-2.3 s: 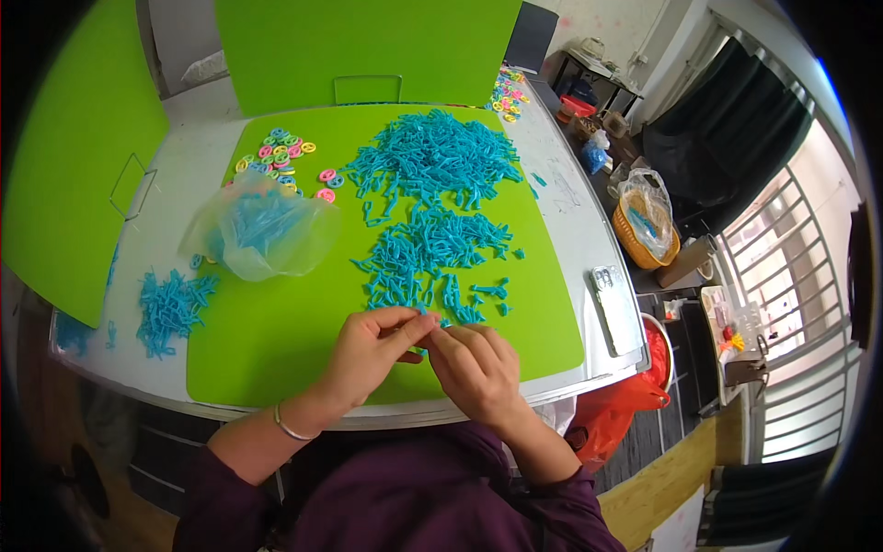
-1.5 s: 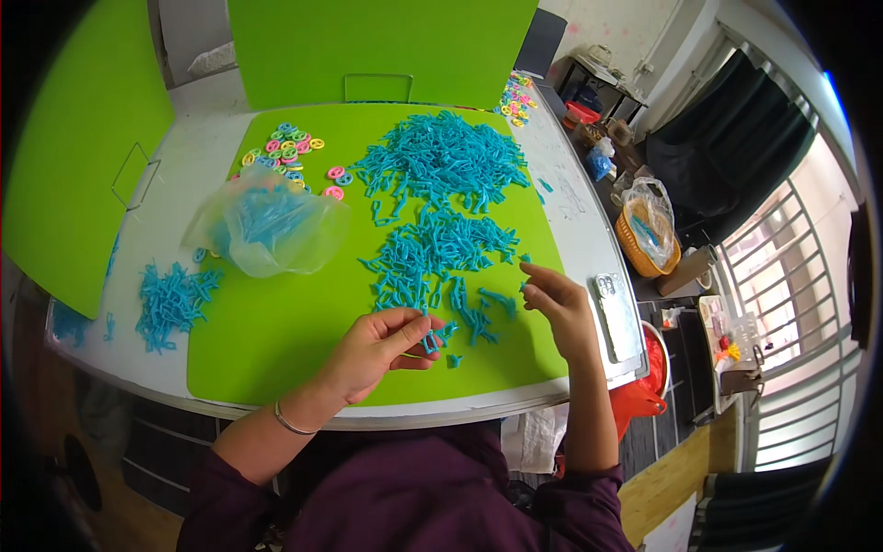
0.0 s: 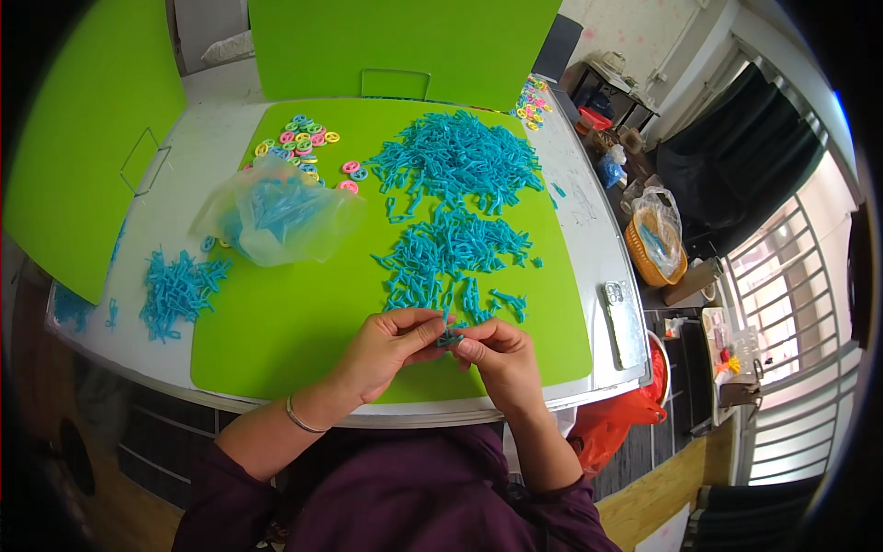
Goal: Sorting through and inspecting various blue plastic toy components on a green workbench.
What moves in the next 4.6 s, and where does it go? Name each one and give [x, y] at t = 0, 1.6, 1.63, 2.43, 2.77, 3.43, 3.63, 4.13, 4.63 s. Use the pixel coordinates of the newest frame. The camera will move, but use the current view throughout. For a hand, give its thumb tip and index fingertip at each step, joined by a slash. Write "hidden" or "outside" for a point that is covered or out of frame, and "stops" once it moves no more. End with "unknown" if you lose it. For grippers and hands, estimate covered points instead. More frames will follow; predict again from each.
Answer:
blue plastic toy frame piece: [447, 331] [420, 325] [418, 325] [417, 312] [429, 327] [440, 331] [443, 339] [387, 311] [401, 318]
left hand: [433, 325]/[444, 318] [438, 351]/[433, 323] [436, 351]/[431, 324] [413, 306]/[430, 292] [424, 317]/[447, 310] [433, 333]/[448, 314] [436, 342]/[451, 329] [418, 311]/[422, 306] [427, 329]/[427, 316]
right hand: [461, 342]/[460, 337] [502, 336]/[492, 318] [512, 330]/[504, 313] [466, 300]/[472, 296] [469, 329]/[469, 315] [461, 341]/[461, 331] [457, 350]/[458, 340] [468, 359]/[464, 343] [519, 312]/[518, 300]

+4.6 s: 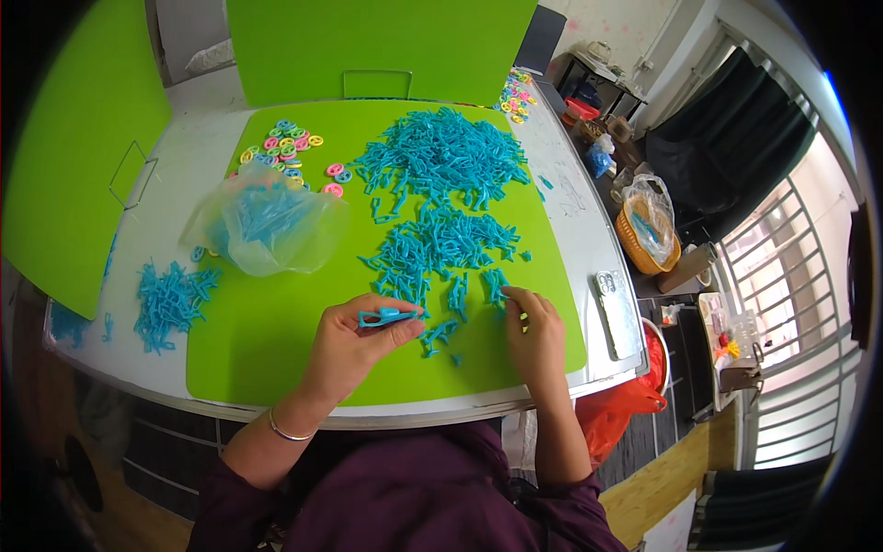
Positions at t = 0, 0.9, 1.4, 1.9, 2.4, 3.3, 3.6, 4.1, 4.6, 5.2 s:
blue plastic toy frame piece: [388, 317] [364, 296] [363, 291] [354, 282] [348, 280] [347, 280] [351, 283] [371, 293] [389, 317] [407, 310]
left hand: [414, 328]/[413, 315] [391, 303]/[392, 290] [388, 299]/[392, 288] [378, 294]/[383, 281] [375, 293]/[380, 279] [370, 289]/[376, 276] [377, 293]/[382, 280] [392, 305]/[395, 290] [409, 319]/[414, 306] [418, 327]/[424, 314]
right hand: [509, 305]/[507, 294] [459, 316]/[448, 294] [440, 424]/[429, 412] [433, 341]/[416, 319] [455, 355]/[449, 320] [452, 323]/[443, 302] [458, 309]/[453, 284] [477, 266]/[469, 255] [454, 272]/[455, 269] [443, 302]/[431, 304]

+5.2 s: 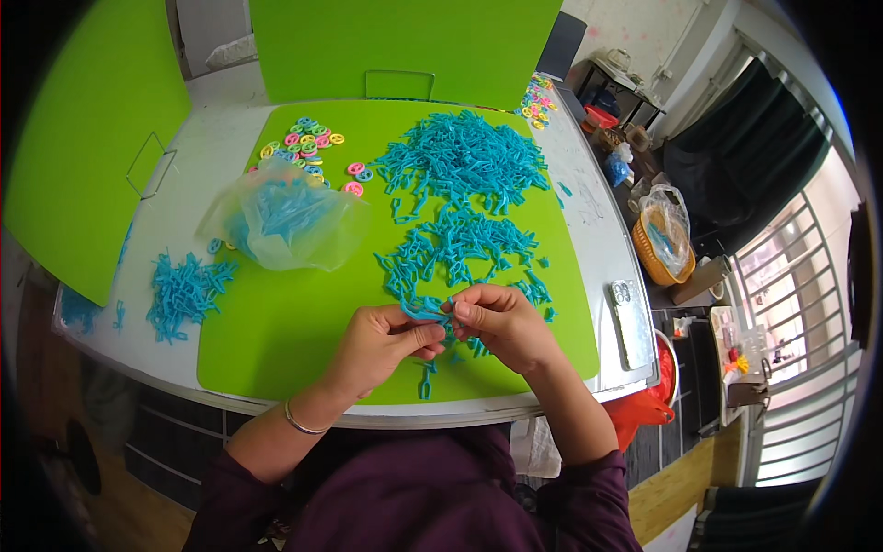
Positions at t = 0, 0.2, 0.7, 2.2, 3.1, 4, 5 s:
blue plastic toy frame piece: [425, 312] [427, 328] [442, 315] [143, 248] hidden hidden hidden
short blue plastic toy peg: hidden hidden hidden hidden [505, 266] [471, 311] [467, 325]
left hand: [435, 330]/[442, 317] [436, 333]/[439, 327] [432, 327]/[430, 323] [139, 271]/[137, 261] [471, 258]/[467, 245] [438, 319]/[455, 311] [437, 327]/[451, 318]
right hand: [461, 305]/[450, 307] [459, 315]/[451, 318] [460, 320]/[452, 316] [439, 384]/[423, 371] [519, 270]/[524, 264] [489, 319]/[496, 308] [482, 331]/[488, 328]

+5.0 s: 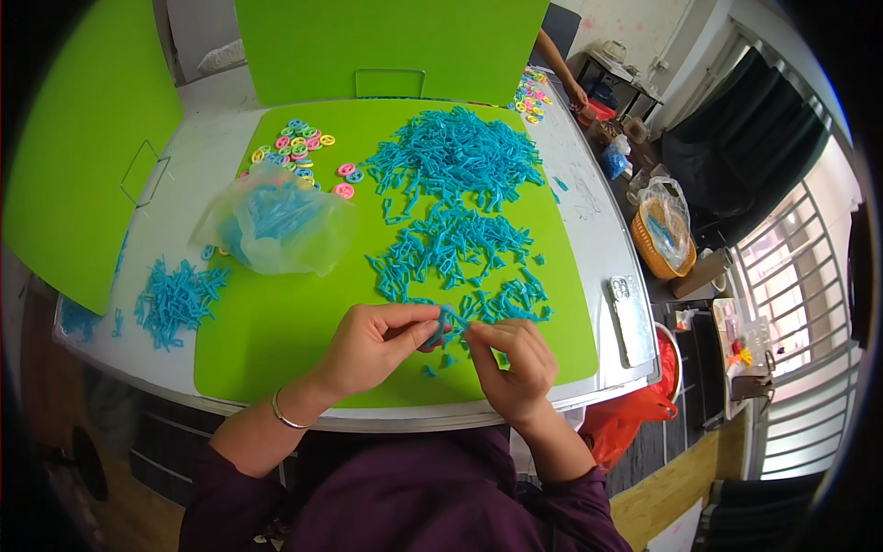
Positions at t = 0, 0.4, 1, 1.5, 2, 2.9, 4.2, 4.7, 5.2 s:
blue plastic toy frame piece: [441, 327] [442, 348] [429, 331] [409, 294] [414, 297] [424, 311] [434, 340] [440, 338] [442, 349]
left hand: [430, 329]/[444, 319] [435, 345]/[448, 336] [443, 349]/[449, 335] [430, 320]/[423, 297] [433, 325]/[432, 309] [439, 332]/[441, 316] [434, 357]/[429, 350] [441, 351]/[431, 349] [443, 339]/[463, 363]
right hand: [476, 333]/[480, 329] [475, 350]/[477, 347] [459, 350]/[458, 345] [502, 280]/[491, 273] [498, 279]/[492, 265] [475, 309]/[470, 295] [453, 347]/[454, 343] [458, 339]/[459, 341] [477, 339]/[473, 327]

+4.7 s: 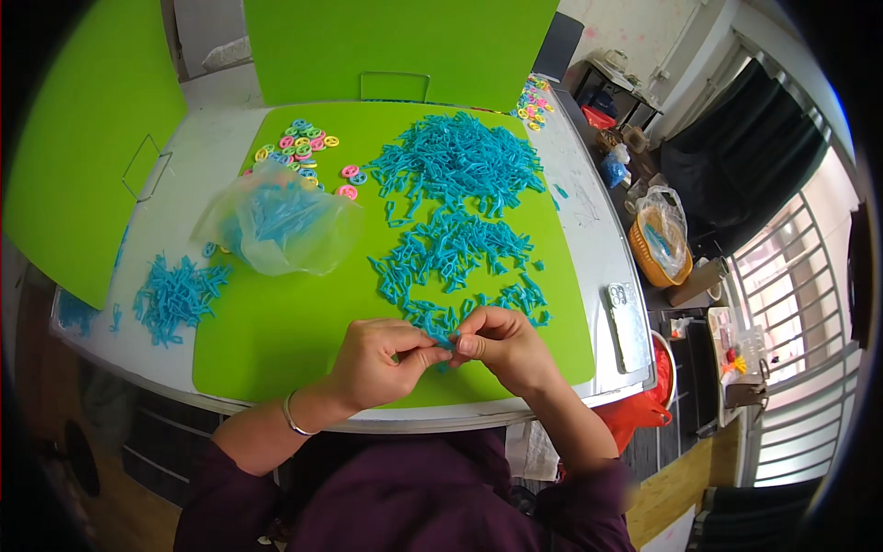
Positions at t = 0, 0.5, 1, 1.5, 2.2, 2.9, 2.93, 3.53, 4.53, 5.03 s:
blue plastic toy frame piece: [441, 341] [444, 352] [429, 308] [438, 307] [436, 313] [436, 313] [435, 313] [422, 304] hidden hidden
small blue plastic toy cap: [538, 265] [538, 265] [539, 263] [448, 320] hidden hidden hidden hidden hidden hidden
left hand: [442, 354]/[433, 351] [445, 341]/[464, 366] [422, 307]/[438, 302] [422, 314]/[438, 300] [422, 326]/[430, 314] [424, 321]/[433, 315] [424, 322]/[432, 315] [439, 336]/[433, 310] [303, 299]/[306, 263] [426, 300]/[439, 296]
right hand: [459, 342]/[460, 343] [478, 342]/[474, 330] [544, 262]/[543, 256] [462, 316]/[452, 315] [449, 336]/[445, 333] [450, 338]/[449, 333] [450, 338]/[448, 333] [460, 334]/[449, 321] [512, 315]/[498, 319] [539, 294]/[540, 285]

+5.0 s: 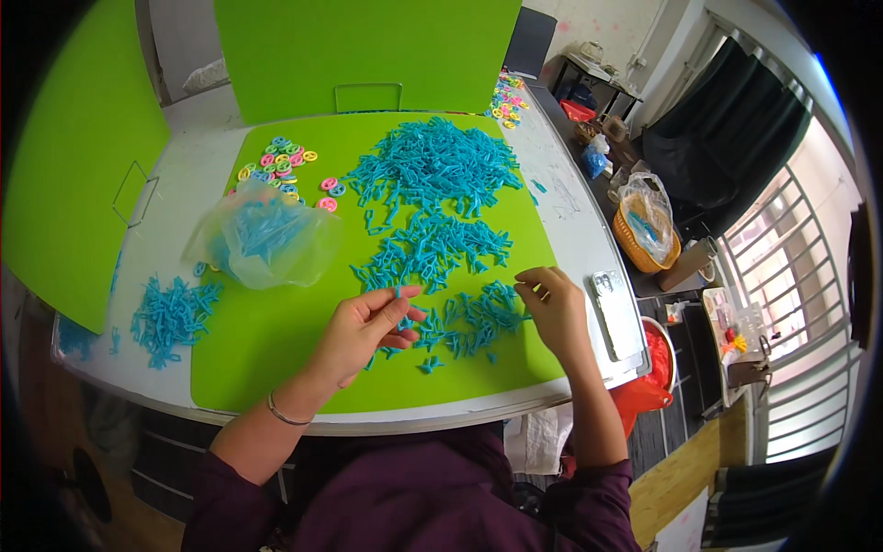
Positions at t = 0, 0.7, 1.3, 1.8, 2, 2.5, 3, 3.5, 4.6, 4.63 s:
blue plastic toy frame piece: [402, 309] [403, 311] [414, 327] [422, 339] [423, 339] [425, 340] [430, 346] [397, 327] [415, 337] [415, 338]
short blue plastic toy peg: hidden hidden [469, 296] [437, 318] [437, 318] [438, 326] hidden hidden hidden hidden
left hand: [406, 301]/[420, 298] [401, 302]/[407, 305] [411, 317]/[428, 315] [416, 328]/[437, 326] [414, 328]/[437, 327] [422, 336]/[441, 332] [431, 350]/[445, 339] [419, 333]/[426, 323] [425, 344]/[427, 327] [425, 344]/[427, 327]
right hand: [522, 288]/[522, 279] [492, 307]/[487, 297] [483, 297]/[485, 288] [458, 327]/[465, 316] [457, 327]/[465, 316] [453, 335]/[461, 328] [447, 354]/[451, 349] [505, 297]/[505, 288] [456, 317]/[444, 321] [455, 316]/[443, 321]

